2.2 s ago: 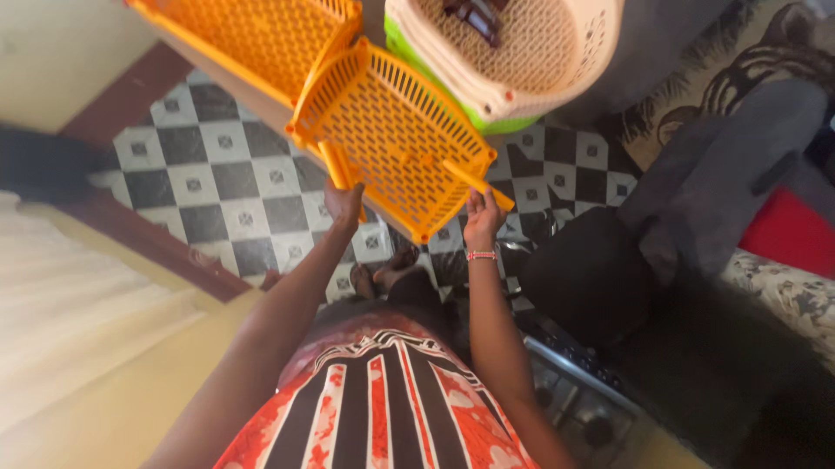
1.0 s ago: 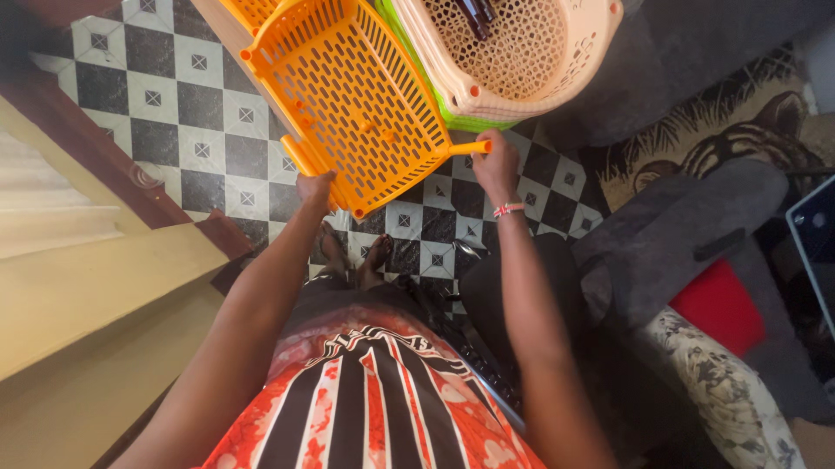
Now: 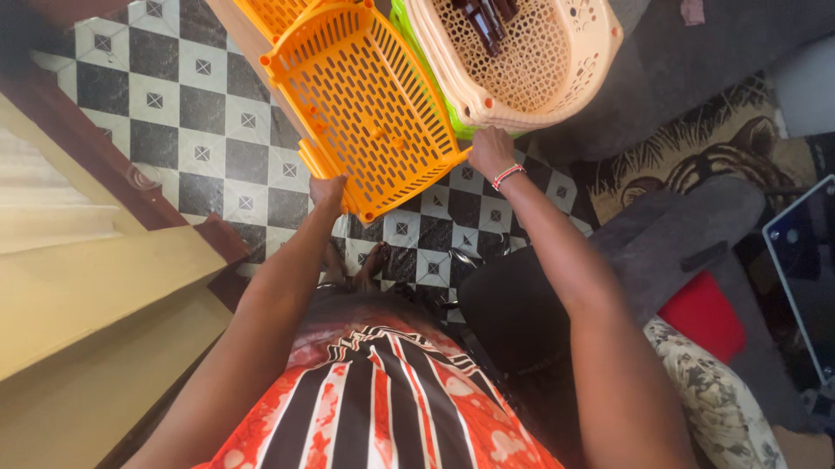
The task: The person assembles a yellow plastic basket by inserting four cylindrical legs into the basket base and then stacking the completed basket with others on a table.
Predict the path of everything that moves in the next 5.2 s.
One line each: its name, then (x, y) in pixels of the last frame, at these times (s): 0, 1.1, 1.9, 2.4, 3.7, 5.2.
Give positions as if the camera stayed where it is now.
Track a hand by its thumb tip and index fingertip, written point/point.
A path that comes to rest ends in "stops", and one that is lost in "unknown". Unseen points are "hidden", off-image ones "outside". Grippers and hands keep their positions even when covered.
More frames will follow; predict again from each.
yellow plastic leg: hidden (377, 176) (386, 212) (377, 213) (367, 211) (369, 210)
yellow plastic leg: (314, 162) (359, 174) (328, 161) (332, 160) (330, 159) (294, 142)
left hand: (345, 172)/(329, 165) (378, 208)/(372, 191) (345, 181)/(334, 180) (346, 178)/(344, 177) (349, 175)/(345, 178) (320, 171)/(327, 159)
right hand: (471, 151)/(482, 145) (372, 183)/(381, 152) (393, 217)/(398, 203) (383, 212)/(384, 212) (336, 198)/(356, 177) (334, 159)/(349, 135)

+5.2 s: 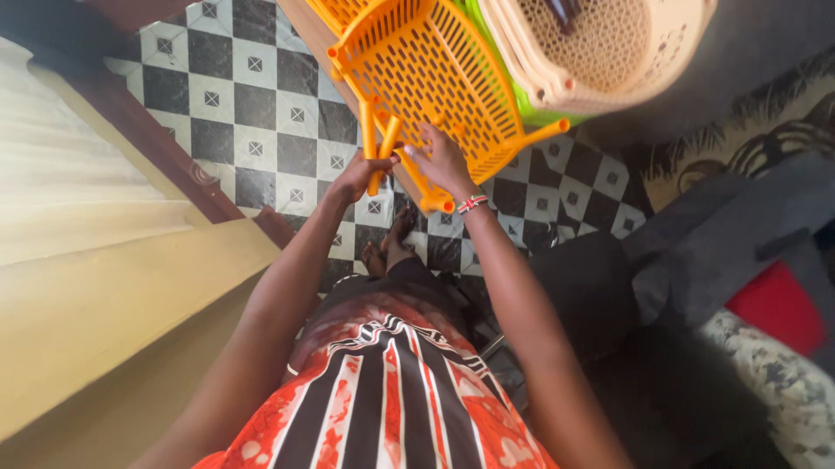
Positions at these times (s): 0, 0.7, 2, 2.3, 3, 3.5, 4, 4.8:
yellow plastic leg: (389, 139) (433, 16) outside outside outside outside stops
yellow plastic leg: (368, 134) (363, 45) (393, 21) (392, 21) (393, 16) (352, 2) (343, 46) (336, 57)
yellow plastic basket base: (428, 94) (428, 94) (427, 90) (424, 87) (426, 86) (414, 84) (426, 98) (435, 113)
left hand: (393, 162)/(398, 151) (375, 53)/(367, 47) (381, 11)/outside (379, 11)/outside (381, 6)/outside (339, 9)/outside (341, 66)/(310, 40) (372, 104)/(358, 100)
right hand: (409, 149)/(422, 125) (447, 19)/(453, 4) outside outside outside outside (351, 36)/(348, 28) (331, 40)/(331, 36)

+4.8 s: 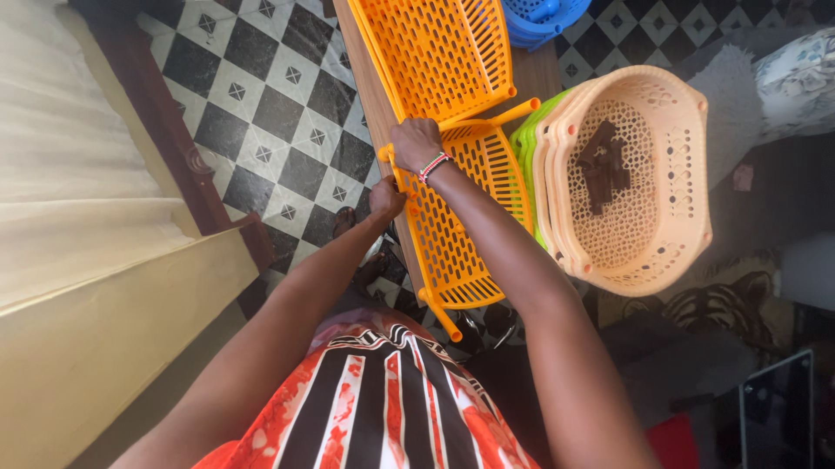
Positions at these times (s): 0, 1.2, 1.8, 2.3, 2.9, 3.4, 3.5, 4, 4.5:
yellow plastic basket tray: (433, 50) (433, 50) (433, 50) (433, 50) (433, 50) (433, 50) (433, 50) (435, 29) (431, 36)
left hand: (411, 193)/(398, 184) (398, 147)/(390, 133) (402, 152)/(396, 139) (403, 150)/(395, 142) (389, 145)/(389, 129) (347, 42)/(353, 32) (349, 26)/(354, 14) outside outside
right hand: (404, 150)/(404, 145) (391, 142)/(393, 131) (364, 107)/(389, 73) (364, 114)/(385, 101) (364, 119)/(382, 106) (432, 57)/(440, 60) (454, 65)/(461, 71) (456, 64)/(477, 76) (440, 77)/(448, 83)

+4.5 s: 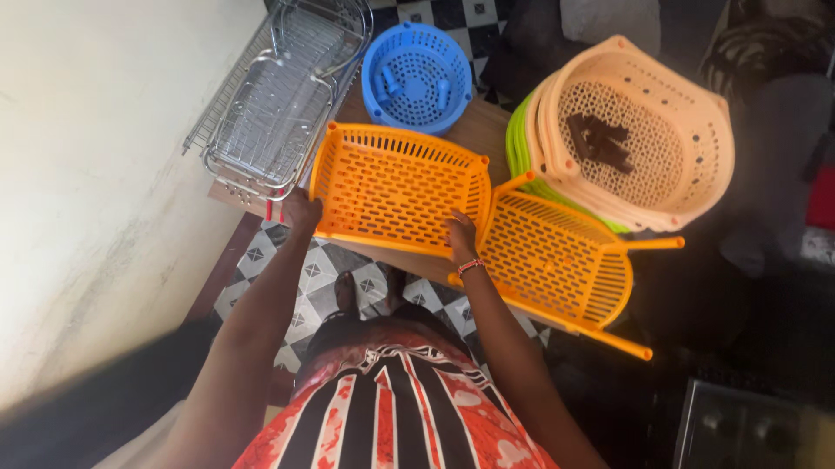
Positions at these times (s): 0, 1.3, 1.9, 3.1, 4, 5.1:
yellow plastic basket tray: (399, 190) (397, 163) (376, 141) (373, 170) (365, 180) (355, 188)
small yellow plastic caps: hidden hidden hidden (506, 279) (507, 220) (493, 216)
left hand: (320, 199)/(309, 197) (285, 169)/(254, 162) (364, 203)/(363, 189) (382, 226)/(378, 208) (369, 236)/(363, 217) (360, 244)/(353, 224)
right hand: (446, 218)/(450, 211) (485, 215)/(492, 217) (545, 232)/(541, 228) (499, 284)/(500, 276) (505, 223)/(511, 210) (496, 206)/(496, 206)

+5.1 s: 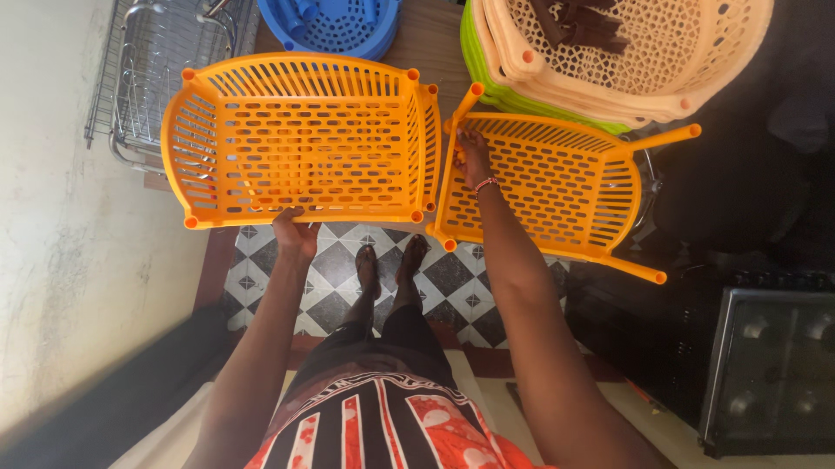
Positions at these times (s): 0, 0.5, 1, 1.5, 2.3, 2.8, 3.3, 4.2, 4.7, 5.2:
yellow plastic basket tray: (298, 146) (295, 140) (298, 133) (288, 146) (201, 180) (196, 173) (262, 129) (590, 190) (587, 191) (576, 192)
small yellow plastic caps: (459, 146) (472, 178) (500, 191) (497, 208) (374, 143) (374, 177) (365, 171) (349, 160) stops
left hand: (300, 211)/(292, 190) (297, 208)/(289, 186) (297, 204)/(289, 184) (291, 216)/(281, 194) (225, 244)/(213, 225) (221, 240)/(211, 226) (280, 196)/(272, 174) (434, 236)/(435, 202) (453, 252)/(448, 227) (453, 254)/(446, 231)
right hand: (460, 133)/(461, 132) (483, 143)/(474, 149) (489, 174)/(491, 173) (484, 204)/(500, 201) (375, 120)/(372, 127) (371, 158)/(366, 159) (432, 184)/(426, 160) (693, 271)/(694, 260) (694, 247)/(696, 234) (700, 270)/(687, 247)

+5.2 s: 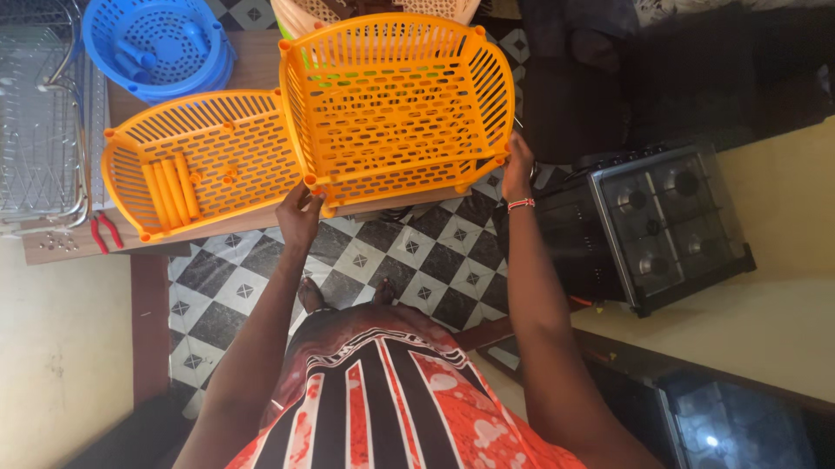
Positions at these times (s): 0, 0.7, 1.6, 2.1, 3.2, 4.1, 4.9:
yellow plastic basket tray: (394, 107) (396, 108) (398, 113) (398, 111) (397, 114) (395, 124) (400, 118)
left hand: (322, 193)/(309, 177) (320, 192)/(310, 184) (321, 195)/(315, 182) (306, 183)/(310, 175) (287, 93)/(285, 76) (292, 71)/(298, 67) (297, 66)/(300, 58)
right hand: (515, 136)/(505, 127) (512, 147)/(504, 144) (512, 152)/(496, 141) (511, 150)/(498, 139) (527, 49)/(506, 53) (485, 39)/(473, 48) (482, 34)/(468, 45)

